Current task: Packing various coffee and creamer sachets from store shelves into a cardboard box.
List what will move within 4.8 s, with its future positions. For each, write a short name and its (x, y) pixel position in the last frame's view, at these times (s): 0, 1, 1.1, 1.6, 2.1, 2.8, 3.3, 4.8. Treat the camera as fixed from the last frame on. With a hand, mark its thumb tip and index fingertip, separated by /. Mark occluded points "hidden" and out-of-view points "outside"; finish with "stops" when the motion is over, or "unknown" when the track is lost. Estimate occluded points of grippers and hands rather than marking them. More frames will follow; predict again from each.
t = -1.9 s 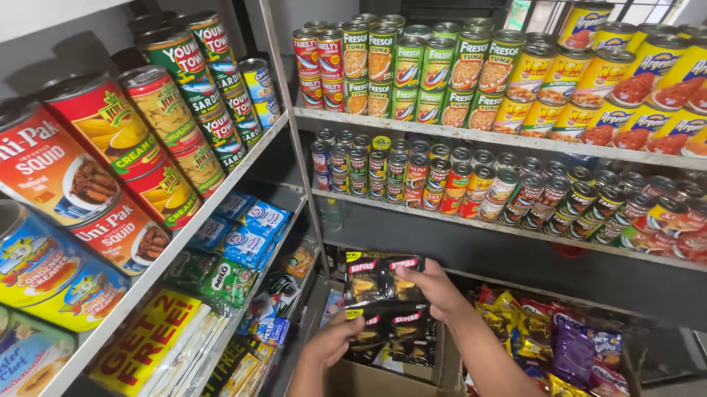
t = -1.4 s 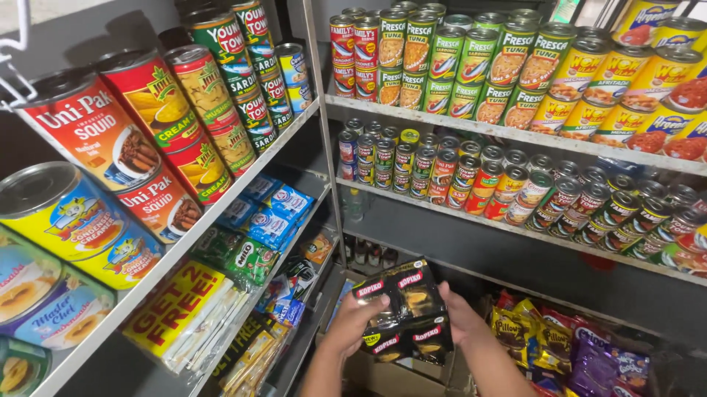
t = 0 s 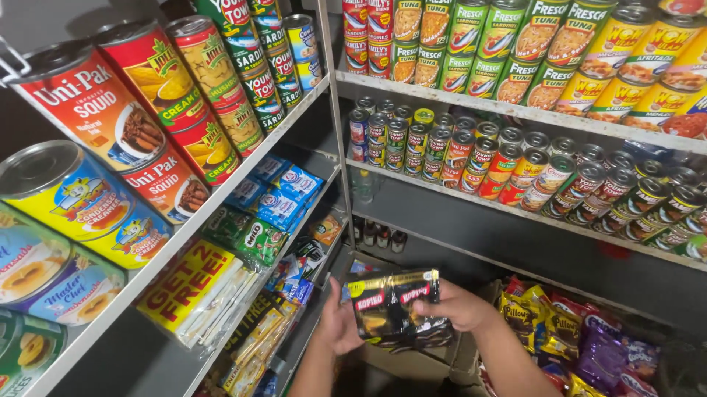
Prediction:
black Kopiko coffee sachet strips: (398, 309) (395, 310) (395, 297) (415, 310) (414, 325) (407, 327) (403, 321) (426, 284)
left hand: (330, 280)/(389, 295) (333, 264)/(386, 273) (354, 258)/(386, 268) (387, 339)/(411, 311) (400, 314)/(406, 303) (401, 346)/(405, 332) (385, 311)/(387, 309) (353, 258)/(394, 259)
right hand: (416, 302)/(400, 289) (416, 319)/(396, 293) (423, 330)/(400, 296) (453, 266)/(426, 268) (481, 273)/(422, 287) (445, 278)/(409, 299) (440, 304)/(422, 279) (464, 278)/(451, 256)

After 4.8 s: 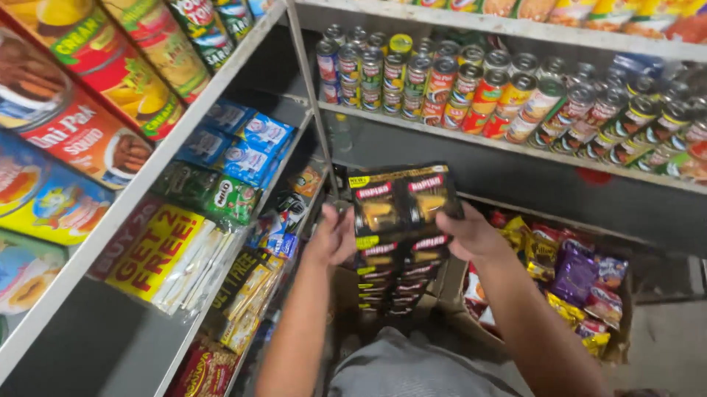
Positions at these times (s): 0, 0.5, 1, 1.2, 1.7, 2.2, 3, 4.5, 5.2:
black Kopiko coffee sachet strips: (402, 229) (396, 225) (387, 246) (384, 241) (389, 242) (392, 251) (386, 207) (386, 239) (385, 263)
left hand: (326, 209)/(369, 207) (369, 200)/(375, 189) (362, 231)/(377, 222) (368, 270)/(372, 246) (373, 222)/(375, 211) (369, 252)/(359, 247) (342, 218)/(347, 213) (351, 255)/(346, 203) (361, 248)/(357, 239)
right hand: (441, 219)/(427, 198) (454, 224)/(411, 218) (407, 210)/(406, 194) (392, 206)/(389, 191) (432, 227)/(409, 229) (415, 227)/(407, 231) (413, 209)/(409, 203) (412, 230)/(404, 228) (405, 238)/(393, 244)

